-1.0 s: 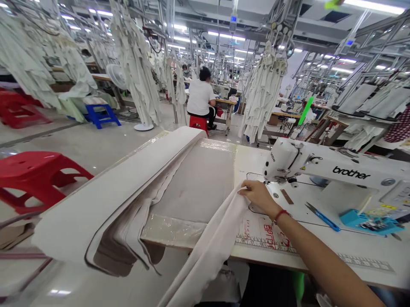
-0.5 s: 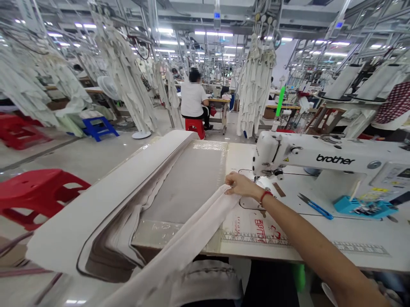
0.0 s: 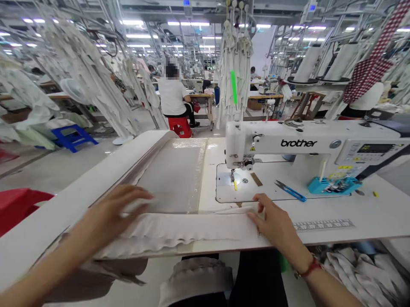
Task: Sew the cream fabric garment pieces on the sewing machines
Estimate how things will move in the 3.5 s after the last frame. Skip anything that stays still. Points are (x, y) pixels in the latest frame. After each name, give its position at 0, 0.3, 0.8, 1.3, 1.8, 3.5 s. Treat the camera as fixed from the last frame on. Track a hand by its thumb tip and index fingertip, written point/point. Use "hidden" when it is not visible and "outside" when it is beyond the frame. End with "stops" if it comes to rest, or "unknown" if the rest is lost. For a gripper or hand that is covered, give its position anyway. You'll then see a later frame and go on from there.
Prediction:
long cream fabric strip: (173, 231) (165, 222) (187, 215) (189, 216) (179, 220) (160, 215)
right hand: (253, 213)/(254, 204) (269, 209)/(266, 205) (270, 208)/(266, 205) (271, 224)/(270, 226) (262, 230)/(260, 234) (241, 229)/(241, 248)

